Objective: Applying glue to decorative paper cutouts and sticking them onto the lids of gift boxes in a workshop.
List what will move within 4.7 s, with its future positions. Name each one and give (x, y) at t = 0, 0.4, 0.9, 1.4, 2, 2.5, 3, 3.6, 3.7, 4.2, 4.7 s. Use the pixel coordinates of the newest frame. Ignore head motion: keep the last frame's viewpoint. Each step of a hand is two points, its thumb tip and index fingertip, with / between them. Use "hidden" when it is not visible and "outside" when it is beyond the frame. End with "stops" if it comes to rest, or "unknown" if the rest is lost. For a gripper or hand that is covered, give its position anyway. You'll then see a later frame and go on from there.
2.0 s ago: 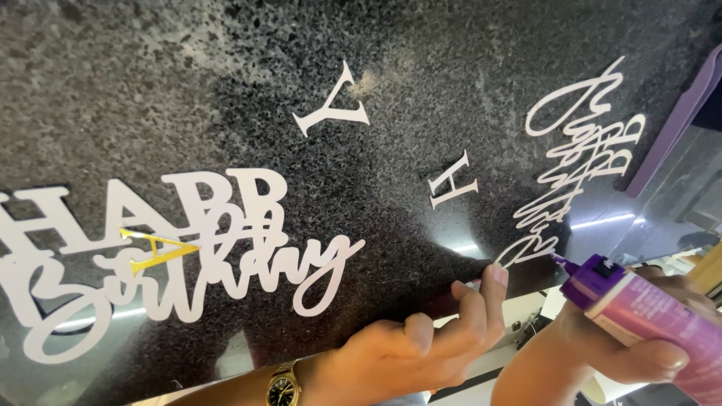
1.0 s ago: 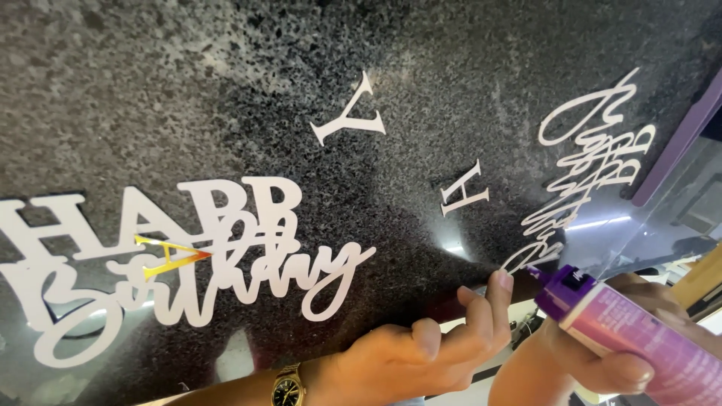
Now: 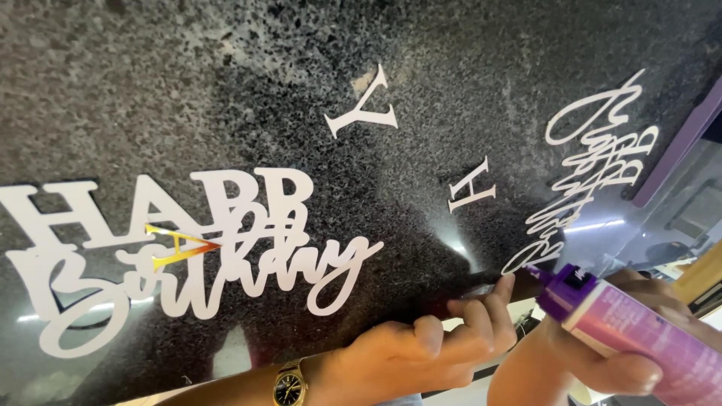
pink glue bottle with purple top: (632, 329) (612, 342) (614, 335) (635, 324) (655, 336) (626, 343) (643, 339) (650, 335) (655, 338) outside hidden
left hand: (477, 310)/(505, 274) (481, 304)/(482, 294) (477, 309)/(473, 303) (477, 314)/(504, 276) (481, 316)/(507, 276) (483, 315)/(507, 278) (482, 314)/(506, 277) (485, 312)/(508, 276) (483, 313)/(507, 275) (495, 373)/(505, 331) unknown
right hand: (644, 368)/(688, 326) (632, 394)/(650, 324) (635, 379)/(636, 320) (668, 370)/(682, 322) (689, 358)/(641, 335) (631, 393)/(666, 331) (649, 365)/(706, 336) (655, 359)/(707, 326) (661, 363)/(708, 323) outside unknown

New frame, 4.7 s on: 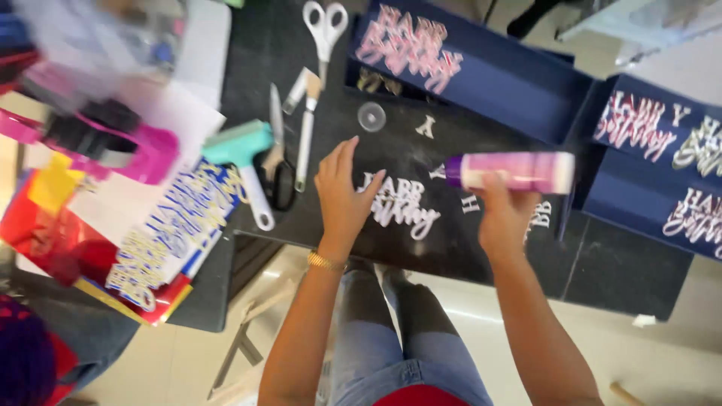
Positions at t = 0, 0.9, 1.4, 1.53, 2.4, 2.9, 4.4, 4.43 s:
pink glue bottle with purple top: (508, 173) (417, 125) (391, 122) stops
white Happy Birthday backing cutout: (397, 204) (397, 204) (397, 204) (397, 204) (400, 222) (429, 189) (399, 236) (399, 236)
left hand: (383, 173)/(358, 138) (381, 144)/(357, 126) (378, 147)/(356, 115) (370, 153)/(348, 118) (389, 236)/(380, 192) (359, 209)/(355, 171) (465, 256)/(478, 237) (482, 261)/(490, 240)
right hand: (485, 176)/(512, 165) (396, 130)/(417, 118) (366, 134)/(402, 117) (368, 149)/(409, 121) (421, 237)/(430, 223) (438, 221)/(437, 215) (560, 254)/(562, 249) (561, 252)/(561, 248)

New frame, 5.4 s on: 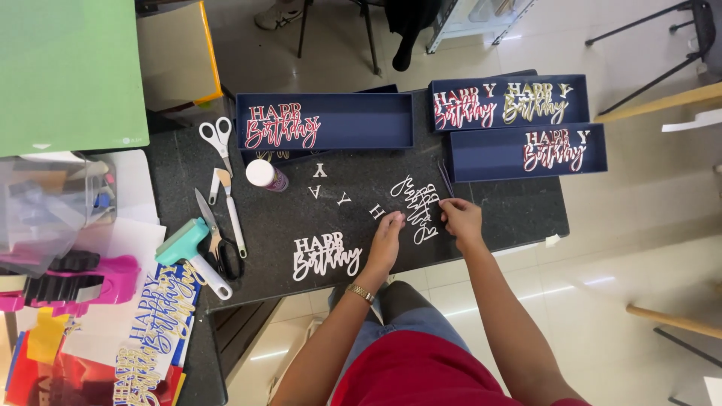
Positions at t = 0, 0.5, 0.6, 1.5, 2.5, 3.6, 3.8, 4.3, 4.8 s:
thin gold foil Birthday script cutout: (419, 208) (418, 207) (418, 207) (440, 205) (411, 260) (433, 326) (436, 329) (436, 340) (439, 347)
left hand: (398, 216)/(399, 212) (399, 214)/(400, 211) (399, 214)/(400, 211) (457, 223)/(427, 203) (401, 273)/(440, 272) (421, 325)/(465, 340) (426, 329)/(467, 343) (426, 345)/(469, 356) (430, 345)/(473, 359)
right hand: (442, 204)/(441, 203) (442, 201)/(440, 201) (442, 201)/(440, 201) (461, 216)/(459, 214) (487, 270)/(494, 256) (465, 340)/(444, 324) (469, 344)/(448, 328) (470, 352)/(454, 334) (471, 355)/(449, 342)

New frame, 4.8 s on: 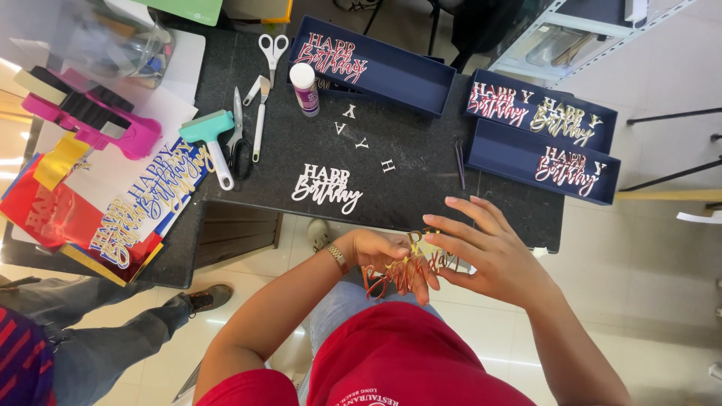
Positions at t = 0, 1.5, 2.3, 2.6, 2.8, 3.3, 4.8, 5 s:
thin gold foil Birthday script cutout: (408, 265) (405, 270) (392, 251) (369, 233) (342, 221) (327, 189) (313, 173) (314, 174)
left hand: (402, 248)/(436, 285) (403, 254)/(434, 283) (398, 237)/(418, 252) (371, 222)/(387, 233) (356, 211)/(373, 223) (291, 169)/(309, 186) (286, 183)/(288, 166) (286, 182)/(290, 169)
right hand: (437, 271)/(422, 241) (434, 280)/(419, 250) (403, 271)/(394, 220) (373, 242)/(362, 198) (354, 229)/(343, 187) (328, 203)/(337, 160) (318, 185)/(327, 161) (320, 187)/(328, 162)

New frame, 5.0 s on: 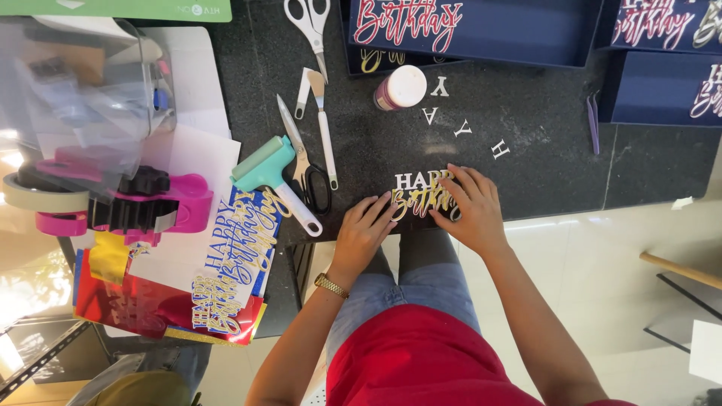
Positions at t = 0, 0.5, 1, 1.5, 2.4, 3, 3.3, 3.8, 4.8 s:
white Happy Birthday backing cutout: (423, 194) (422, 195) (423, 194) (425, 192) (428, 192) (427, 197) (422, 200) (431, 197) (609, 225)
thin gold foil Birthday script cutout: (426, 201) (425, 201) (428, 199) (431, 199) (434, 199) (432, 205) (426, 208) (435, 213) (655, 264)
left hand: (396, 219)/(398, 204) (396, 220)/(398, 204) (424, 217)/(424, 184) (425, 219)/(424, 186) (411, 201)/(408, 173) (409, 202)/(406, 175) (398, 199)/(403, 176) (383, 211)/(363, 178) (691, 262)/(660, 227)
right hand: (433, 209)/(440, 180) (433, 209)/(439, 179) (432, 208)/(438, 178) (432, 210)/(441, 177) (468, 229)/(469, 215) (461, 207)/(467, 204) (443, 203)/(448, 192) (451, 210)/(455, 207) (709, 280)/(717, 282)

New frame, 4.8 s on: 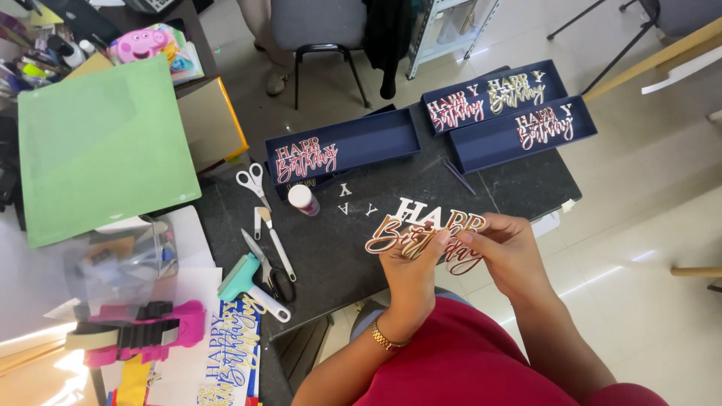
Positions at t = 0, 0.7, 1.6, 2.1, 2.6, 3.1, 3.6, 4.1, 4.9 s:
white Happy Birthday backing cutout: (431, 231) (449, 211) (466, 213) (469, 215) (464, 209) (461, 210) (465, 205) (465, 204) (474, 212)
thin gold foil Birthday script cutout: (432, 239) (451, 220) (468, 221) (472, 224) (468, 218) (465, 218) (467, 214) (468, 212) (478, 220)
left hand: (450, 231)/(433, 219) (481, 224)/(458, 202) (501, 226)/(471, 203) (515, 231)/(476, 198) (507, 224)/(465, 193) (502, 222)/(461, 194) (522, 234)/(463, 188) (518, 230)/(436, 181) (519, 225)/(452, 182)
right hand: (453, 235)/(461, 236) (485, 235)/(489, 213) (511, 237)/(510, 235) (511, 234)/(515, 233) (508, 239)/(503, 235) (502, 244)/(497, 239) (502, 242)/(502, 238) (529, 223)/(528, 218) (537, 218)/(539, 223)

